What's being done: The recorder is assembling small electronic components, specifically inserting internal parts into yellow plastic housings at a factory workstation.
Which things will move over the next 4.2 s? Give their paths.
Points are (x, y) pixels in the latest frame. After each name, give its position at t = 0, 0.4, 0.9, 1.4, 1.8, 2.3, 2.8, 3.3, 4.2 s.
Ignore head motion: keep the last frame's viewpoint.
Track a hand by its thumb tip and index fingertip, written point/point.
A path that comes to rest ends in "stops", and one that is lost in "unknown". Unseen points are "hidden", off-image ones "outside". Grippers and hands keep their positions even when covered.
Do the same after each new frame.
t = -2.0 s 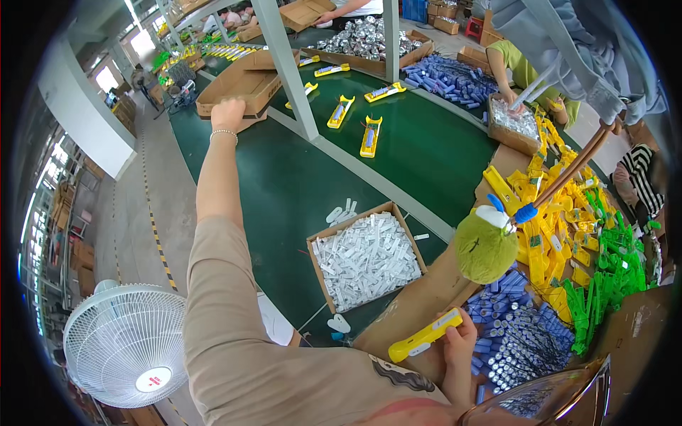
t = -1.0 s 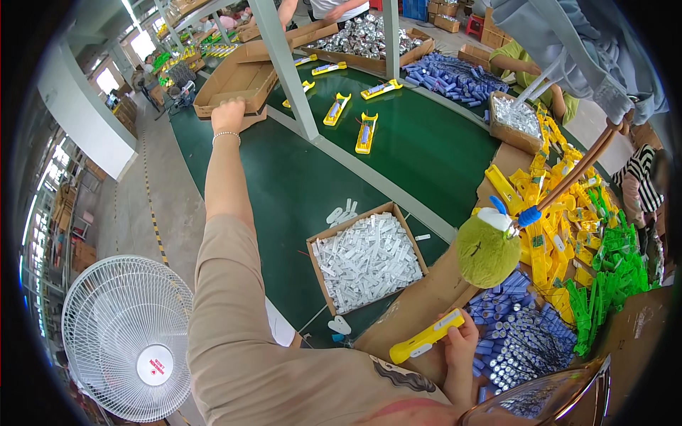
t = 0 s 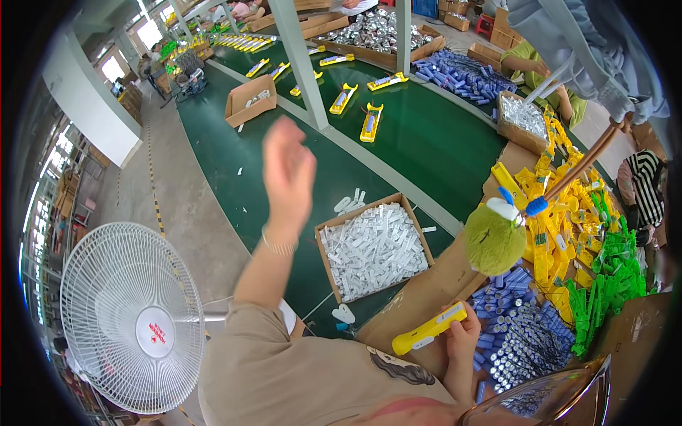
yellow plastic housing: (429, 329) (429, 315) (376, 316) (372, 321) (387, 341) (388, 318) (386, 315) (388, 317) (397, 324)
left hand: (311, 154)/(293, 124) (414, 343)/(432, 304) (370, 333)/(380, 299) (373, 331)/(380, 307) (384, 352)/(397, 335) (382, 333)/(390, 303) (384, 330)/(389, 300) (387, 334)/(396, 307) (389, 346)/(398, 310)
right hand: (451, 323)/(457, 302) (422, 322)/(446, 295) (388, 335)/(392, 334) (376, 359)/(383, 354) (455, 363)/(459, 360) (385, 351)/(391, 348) (389, 346)/(394, 352) (425, 355)/(432, 348) (394, 338)/(412, 329)

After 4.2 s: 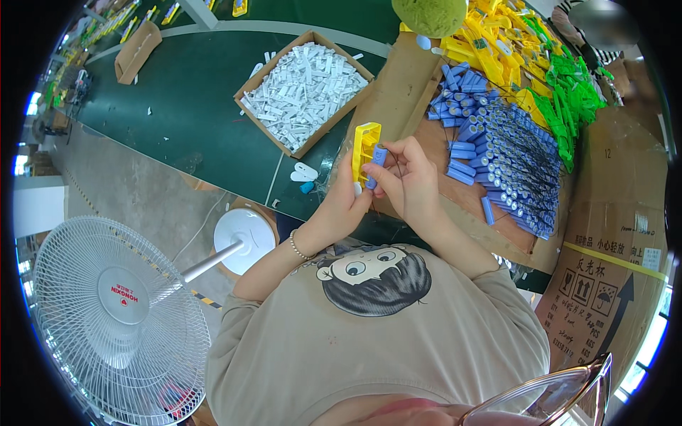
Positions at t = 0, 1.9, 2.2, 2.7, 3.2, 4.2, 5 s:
yellow plastic housing: (363, 160) (264, 182) (270, 175) (296, 171) (303, 53) (354, 4) (354, 4)
blue battery with wires: (376, 167) (282, 164) (290, 160) (322, 159) (331, 109) (355, 6) (355, 6)
small white plastic strip: hidden hidden (280, 120) (286, 136) hidden hidden hidden
left hand: (367, 188)/(358, 144) (270, 185)/(266, 166) (277, 182)/(270, 160) (308, 182)/(300, 154) (245, 188)/(250, 164) (268, 194)/(264, 174) (359, 157)/(358, 124)
right hand: (367, 171)/(381, 154) (291, 100)/(287, 97) (293, 112)/(286, 109) (295, 137)/(293, 128) (349, 51)/(345, 48) (412, 25)/(402, 9) (406, 141)/(403, 127)

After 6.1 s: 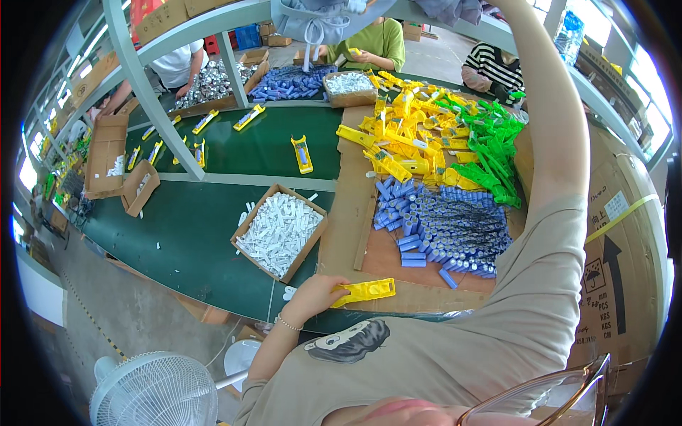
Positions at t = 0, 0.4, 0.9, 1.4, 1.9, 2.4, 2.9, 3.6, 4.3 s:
yellow plastic housing: (360, 292) (367, 254) (354, 266) (359, 260) (368, 256) hidden hidden hidden hidden
green plush charm: (397, 63) (439, 23) outside (454, 42) (350, 62) (350, 62) (350, 62) hidden hidden
gray-blue drawstring bag: (323, 18) (305, 20) hidden hidden hidden hidden hidden hidden hidden
yellow plastic housing: hidden hidden hidden hidden hidden hidden (370, 180) (288, 213) (261, 232)
left hand: (346, 295)/(345, 286) (349, 263)/(350, 252) (339, 273)/(340, 264) (340, 270)/(341, 260) (349, 262)/(353, 244) (300, 278)/(294, 261) (298, 270)/(297, 257) (295, 244)/(303, 215) (276, 250)/(269, 223)
right hand: outside (353, 5)/outside outside (456, 5)/outside (400, 251)/(379, 230) (403, 161)/(407, 147) (386, 176)/(377, 168) (330, 288)/(313, 276) (314, 285)/(308, 293)

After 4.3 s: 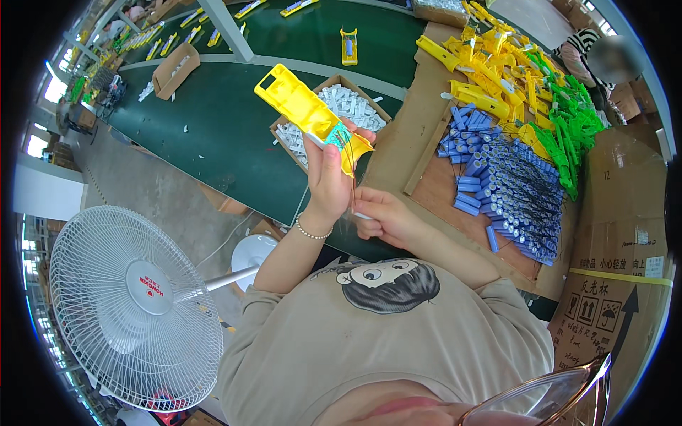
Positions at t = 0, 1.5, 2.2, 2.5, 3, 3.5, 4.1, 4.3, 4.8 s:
yellow plastic housing: (315, 119) (405, 177) (404, 200) (405, 213) (402, 222) (399, 174) (391, 172) (387, 176) (396, 190)
left hand: (330, 146)/(328, 111) (400, 220)/(406, 183) (396, 202)/(376, 143) (389, 205)/(392, 193) (405, 216)/(404, 170) (406, 209)/(399, 160) (390, 193)/(390, 163) (387, 198)/(392, 167) (393, 211)/(400, 175)
right hand: (360, 197)/(349, 205) (439, 162)/(439, 153) (414, 181)/(412, 157) (419, 201)/(403, 169) (420, 202)/(401, 174) (413, 173)/(412, 155) (392, 212)/(402, 210) (437, 203)/(441, 196) (448, 210)/(448, 200)

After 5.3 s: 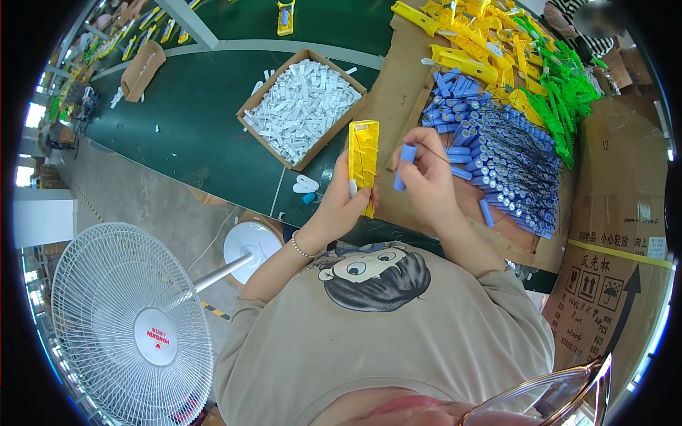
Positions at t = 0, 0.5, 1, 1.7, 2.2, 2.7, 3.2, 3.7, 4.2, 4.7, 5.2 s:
yellow plastic housing: (363, 164) (362, 162) (352, 156) (342, 154) (338, 155) (340, 160) (355, 163) (348, 167) (282, 198) (233, 206) (230, 160)
blue battery with wires: (404, 167) (387, 171) (378, 174) (370, 187) (369, 186) (381, 182) (364, 168) (348, 172) (280, 193) (229, 202) (223, 159)
small white plastic strip: hidden hidden hidden hidden hidden hidden hidden hidden hidden (280, 108) (300, 133)
left hand: (367, 193)/(365, 148) (364, 190)/(361, 148) (362, 183)/(348, 143) (347, 170)/(343, 136) (351, 177)/(340, 138) (353, 174)/(346, 140) (363, 186)/(359, 146) (361, 193)/(359, 149) (320, 200)/(316, 177) (280, 199)/(266, 180) (293, 148)/(269, 128)
right hand: (394, 160)/(403, 144) (373, 163)/(379, 152) (368, 171)/(370, 165) (361, 187)/(365, 182) (359, 185)/(360, 178) (373, 176)/(372, 169) (368, 167)/(378, 150) (367, 154)/(370, 133) (304, 147)/(301, 140) (287, 110)/(281, 102) (298, 139)/(306, 140)

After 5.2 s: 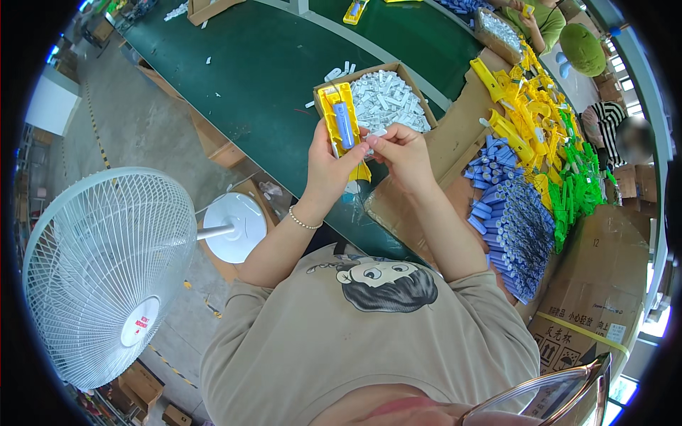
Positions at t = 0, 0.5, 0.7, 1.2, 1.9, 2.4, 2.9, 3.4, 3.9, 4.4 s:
yellow plastic housing: (343, 130) (363, 140) (374, 148) (393, 173) (444, 54) (438, 51) stops
blue battery with wires: (344, 126) (366, 146) (377, 153) (398, 171) (446, 56) (439, 53) stops
small white plastic strip: (374, 135) (382, 161) (385, 168) (393, 144) hidden hidden hidden hidden hidden hidden
yellow plastic housing: hidden hidden hidden hidden hidden hidden (526, 142) (443, 202) (420, 136) (419, 163)
left hand: (366, 146)/(349, 117) (372, 165)/(360, 135) (374, 174)/(366, 145) (383, 191)/(384, 164) (319, 183)/(313, 160) (310, 182)/(307, 161) (387, 181)/(395, 171) (424, 206)/(446, 185) (411, 164)/(411, 137) (409, 194)/(417, 158)
right hand: (370, 140)/(377, 144) (390, 164)/(398, 163) (397, 168)/(402, 169) (408, 153)/(410, 156) (429, 69)/(429, 76) (511, 151)/(512, 141) (518, 158)/(528, 146) (439, 189)/(420, 188) (417, 199)/(423, 183) (433, 212)/(455, 179)

